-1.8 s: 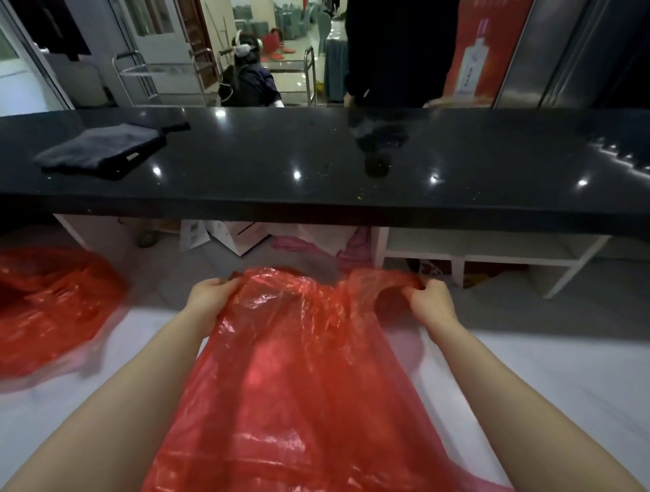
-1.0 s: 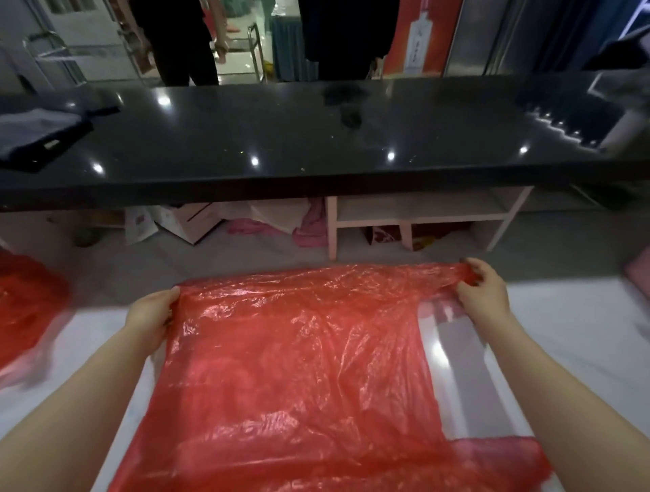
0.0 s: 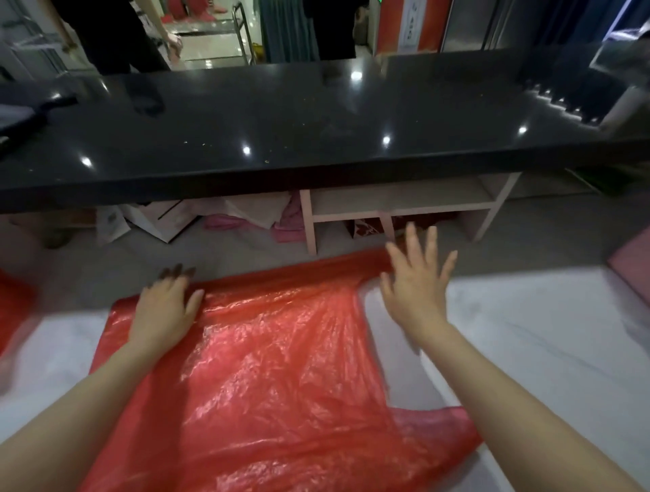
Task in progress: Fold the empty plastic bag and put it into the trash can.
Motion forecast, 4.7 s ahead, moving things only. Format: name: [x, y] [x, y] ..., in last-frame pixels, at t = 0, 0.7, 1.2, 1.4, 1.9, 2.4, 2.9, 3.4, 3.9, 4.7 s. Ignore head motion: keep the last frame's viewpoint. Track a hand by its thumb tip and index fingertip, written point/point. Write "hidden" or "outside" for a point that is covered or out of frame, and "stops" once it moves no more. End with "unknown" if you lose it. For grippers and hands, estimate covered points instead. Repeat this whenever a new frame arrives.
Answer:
red plastic bag: [269, 385] [273, 383] [279, 373] [272, 380] [269, 402] [268, 422] [258, 430] [235, 451] [216, 453] [225, 415]
left hand: [199, 292]/[189, 276] [244, 299]/[223, 263] [222, 301]/[192, 265] [208, 338]/[190, 298] [165, 427]/[152, 378] outside/[154, 420] outside/[147, 419] outside outside outside
right hand: [383, 269]/[388, 238] [288, 320]/[298, 281] [298, 312]/[311, 264] [296, 328]/[304, 285] [327, 442]/[341, 377] outside/[359, 411] outside/[464, 463] outside outside/[429, 476] [358, 441]/[370, 423]

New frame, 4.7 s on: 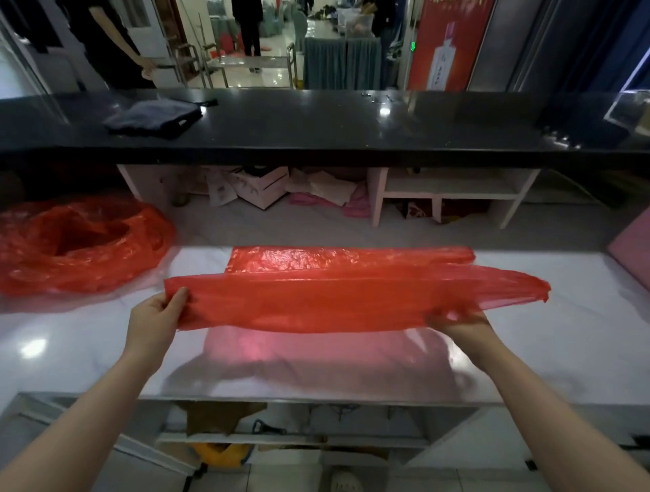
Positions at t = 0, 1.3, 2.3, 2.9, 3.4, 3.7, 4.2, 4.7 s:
red plastic bag: [340, 292] [365, 265] [366, 271] [369, 268] [365, 273] [365, 272] [362, 273] [359, 283]
left hand: [183, 286]/[191, 299] [265, 280]/[267, 290] [260, 286]/[247, 272] [306, 278]/[289, 256] [305, 279]/[289, 255] [305, 278]/[289, 254] [305, 283]/[290, 259] [270, 299]/[269, 274]
right hand: [424, 320]/[432, 312] [448, 272]/[455, 289] [455, 272]/[460, 272] [382, 256]/[381, 234] [425, 245]/[436, 232] [428, 238]/[440, 231] [342, 285]/[353, 265] [346, 290]/[356, 265]

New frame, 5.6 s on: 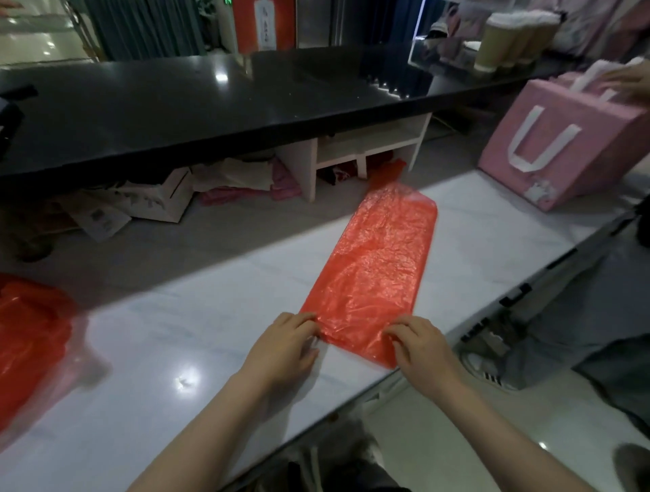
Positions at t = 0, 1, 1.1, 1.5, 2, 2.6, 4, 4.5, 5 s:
red plastic bag: [376, 269] [391, 265] [391, 266] [396, 266] [397, 266] [398, 261] [375, 271] [364, 272] [369, 278]
left hand: [317, 344]/[323, 329] [335, 306]/[333, 309] [335, 302]/[332, 305] [346, 302]/[335, 306] [344, 307]/[353, 300] [352, 329]/[351, 312] [362, 348]/[363, 310] [325, 317]/[322, 305] [342, 337]/[347, 313]
right hand: [399, 344]/[387, 334] [424, 327]/[425, 344] [423, 325]/[422, 334] [431, 333]/[429, 321] [435, 369]/[420, 335] [442, 334]/[430, 328] [426, 338]/[410, 324] [415, 315]/[421, 315] [410, 349]/[411, 326]

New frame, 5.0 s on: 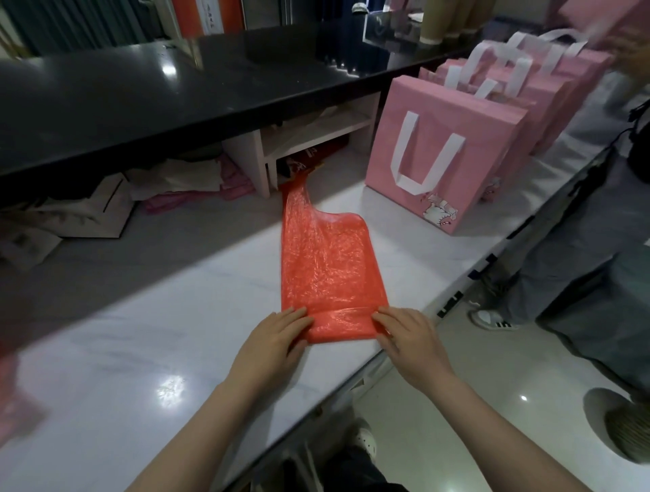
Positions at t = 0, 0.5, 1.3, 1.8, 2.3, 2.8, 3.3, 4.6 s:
red plastic bag: [329, 274] [341, 280] [344, 289] [343, 290] [340, 292] [343, 301] [343, 299] [351, 306]
left hand: [306, 340]/[310, 313] [315, 357]/[311, 323] [316, 335]/[307, 313] [303, 319]/[296, 309] [308, 337]/[318, 313] [305, 318]/[299, 297] [315, 324]/[330, 307] [330, 314]/[320, 284]
right hand: [378, 340]/[377, 317] [395, 328]/[393, 320] [384, 362]/[381, 327] [390, 318]/[400, 311] [380, 349]/[384, 314] [394, 308]/[401, 303] [377, 342]/[373, 303] [394, 325]/[382, 301]

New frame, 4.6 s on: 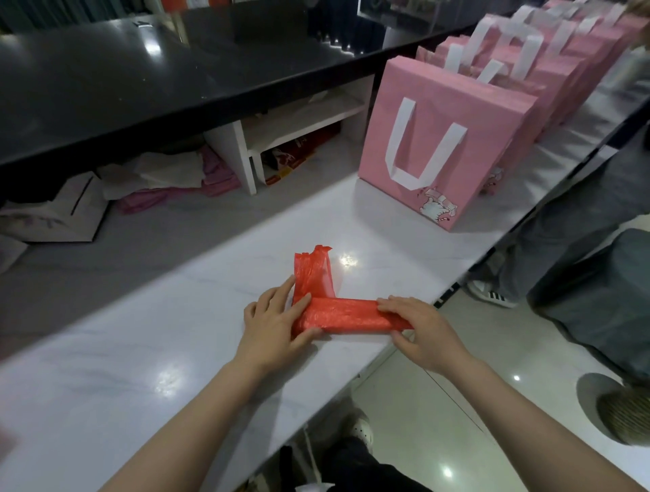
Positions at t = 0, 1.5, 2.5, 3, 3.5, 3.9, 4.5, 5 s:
red plastic bag: [343, 312] [328, 241] hidden hidden hidden hidden hidden [187, 298]
left hand: [320, 324]/[310, 290] [310, 277]/[304, 231] outside outside outside outside outside outside
right hand: [389, 331]/[376, 306] [355, 265]/[339, 243] outside outside outside outside [105, 285]/[91, 288] [99, 318]/[98, 316]

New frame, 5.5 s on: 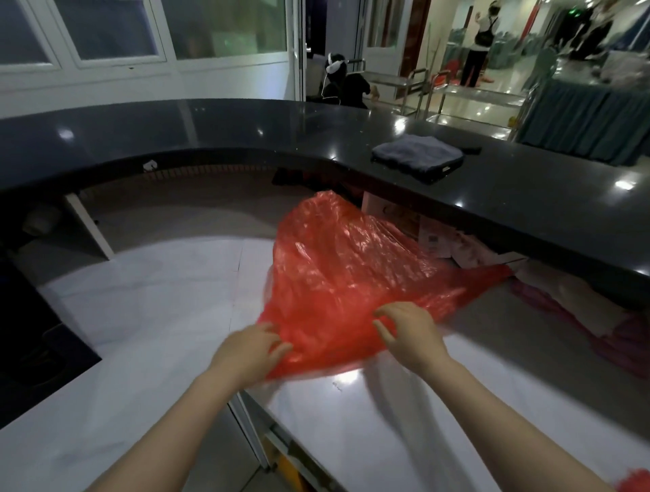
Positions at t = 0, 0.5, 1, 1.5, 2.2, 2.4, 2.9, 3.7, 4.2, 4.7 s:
red plastic bag: [345, 284] [370, 291] [352, 346] [345, 378] [363, 368] [361, 366] [355, 377] [358, 385] stops
left hand: [291, 343]/[277, 355] [323, 384]/[322, 336] [257, 394]/[261, 357] [292, 295]/[285, 286] [308, 267]/[309, 275] [284, 263]/[288, 271] [282, 244]/[279, 248] [340, 315]/[338, 282] [343, 303]/[340, 276] [323, 357]/[319, 316]
right hand: [376, 321]/[374, 314] [354, 287]/[346, 271] [351, 333]/[357, 310] [406, 338]/[405, 338] [470, 282]/[453, 284] [518, 298]/[500, 292] [585, 342]/[576, 347] [404, 345]/[419, 316] [473, 351]/[504, 335] [381, 391]/[403, 353]

